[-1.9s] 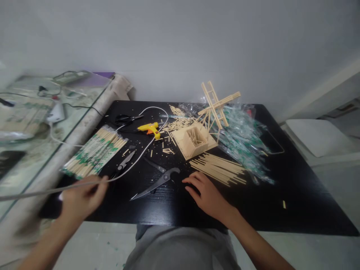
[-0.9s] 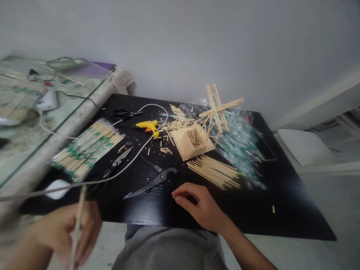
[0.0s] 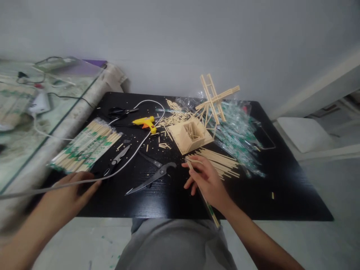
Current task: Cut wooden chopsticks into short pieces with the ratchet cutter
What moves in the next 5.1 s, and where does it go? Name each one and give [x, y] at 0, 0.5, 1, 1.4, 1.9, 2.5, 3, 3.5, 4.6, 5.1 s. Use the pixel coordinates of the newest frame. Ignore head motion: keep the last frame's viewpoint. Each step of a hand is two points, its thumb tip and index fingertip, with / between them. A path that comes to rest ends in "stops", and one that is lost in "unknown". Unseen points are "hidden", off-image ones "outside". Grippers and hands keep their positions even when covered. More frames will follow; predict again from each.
black-handled kitchen scissors: [114, 162] [96, 182] [128, 174] [161, 166] [190, 152] [187, 148] [175, 154] [165, 159] [164, 163] [150, 169]
green-printed chopstick packet: [204, 195] [211, 195] [209, 155] [205, 169] [190, 185] [193, 168] [209, 152] [205, 170] [209, 175] [211, 176]
left hand: [101, 182]/[96, 181] [86, 189]/[85, 185] unknown
right hand: [189, 169]/[189, 160] [194, 167]/[188, 158] [222, 153]/[214, 142] [217, 156]/[208, 149] [205, 150]/[200, 145] [200, 157]/[203, 141] [208, 151]/[199, 148] [203, 155]/[201, 155] [199, 159]/[196, 151] [204, 159]/[204, 149]

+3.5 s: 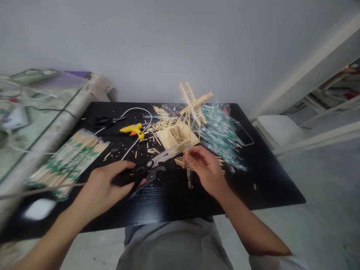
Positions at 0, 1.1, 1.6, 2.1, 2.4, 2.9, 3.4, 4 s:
black-handled kitchen scissors: [151, 164] [150, 167] [137, 175] [112, 172] [100, 170] stops
green-printed chopstick packet: [188, 170] [192, 173] [194, 175] [182, 174] [180, 170] [179, 174] [174, 172] [177, 166]
left hand: [143, 180]/[137, 170] [140, 181]/[134, 179] [131, 190]/[120, 194] unknown
right hand: [185, 156]/[185, 156] [182, 160]/[180, 153] [187, 159]/[186, 150] [182, 163]/[182, 150] [181, 164]/[184, 155] [178, 166]/[180, 162] [172, 178]/[171, 169] [190, 170]/[187, 175]

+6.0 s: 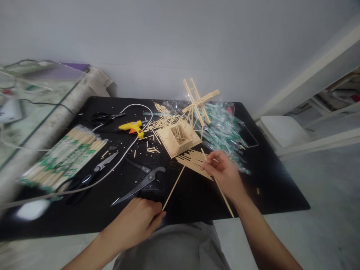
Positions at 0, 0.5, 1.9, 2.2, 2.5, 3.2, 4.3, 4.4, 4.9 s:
dark grey ratchet cutter: [146, 178] [149, 175] [169, 157] [169, 160] [169, 160] [168, 161] [168, 163] [168, 164] [168, 167]
wooden chopstick: [218, 184] [197, 161] hidden hidden hidden [197, 181] [195, 180] [196, 181] [195, 186]
left hand: [163, 212]/[155, 224] [152, 195]/[149, 188] [161, 165]/[162, 158] [161, 167]/[160, 164] [160, 168]/[160, 166] [157, 169]/[155, 168] [156, 169]/[156, 170] [156, 170]/[157, 170] [155, 172]/[155, 174]
right hand: [202, 163]/[209, 160] [195, 163]/[190, 157] [183, 153]/[183, 160] [183, 155]/[183, 163] [183, 155]/[182, 163] [180, 157]/[181, 163] [181, 163]/[179, 169] [181, 164]/[180, 172] [184, 168]/[182, 175]

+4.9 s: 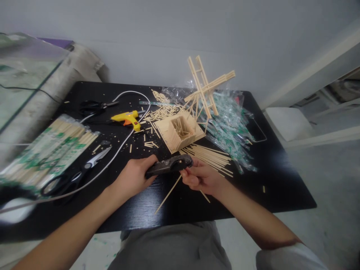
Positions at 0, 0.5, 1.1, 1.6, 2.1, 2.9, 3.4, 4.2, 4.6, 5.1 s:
dark grey ratchet cutter: [168, 165] [166, 158] [167, 163] [167, 162] [167, 163] [165, 159] [167, 159] [166, 158] [165, 158] [152, 143]
wooden chopstick: [199, 189] [197, 180] [197, 186] [196, 187] [196, 187] [197, 181] stops
left hand: [154, 169]/[154, 171] [156, 165]/[156, 163] [151, 167]/[157, 164] [154, 167]/[151, 170] [155, 167]/[159, 163] [157, 165]/[157, 162] [153, 165]/[151, 168] [154, 166]/[148, 169] [155, 165]/[147, 170] [157, 154]/[149, 172]
right hand: [186, 168]/[184, 175] [180, 159]/[181, 163] [183, 167]/[181, 172] [184, 165]/[181, 172] [184, 167]/[180, 173] [180, 160]/[177, 166] [182, 159]/[179, 167] [181, 157]/[178, 164] [181, 157]/[178, 164] [180, 159]/[178, 162]

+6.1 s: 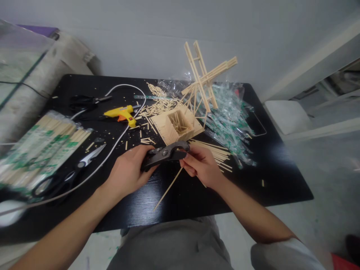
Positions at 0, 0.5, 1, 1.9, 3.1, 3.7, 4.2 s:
left hand: [156, 161]/[155, 151] [157, 161]/[154, 152] [157, 162]/[154, 153] [158, 162]/[155, 155] [156, 162]/[154, 152] [154, 162]/[152, 154] [151, 162]/[148, 162]

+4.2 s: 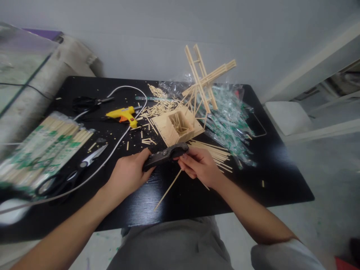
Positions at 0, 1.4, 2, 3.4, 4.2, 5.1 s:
left hand: [152, 163]/[149, 163] [156, 165]/[155, 164] [155, 164]/[155, 161] [156, 165]/[157, 158] [158, 164]/[158, 156] [157, 163]/[157, 155]

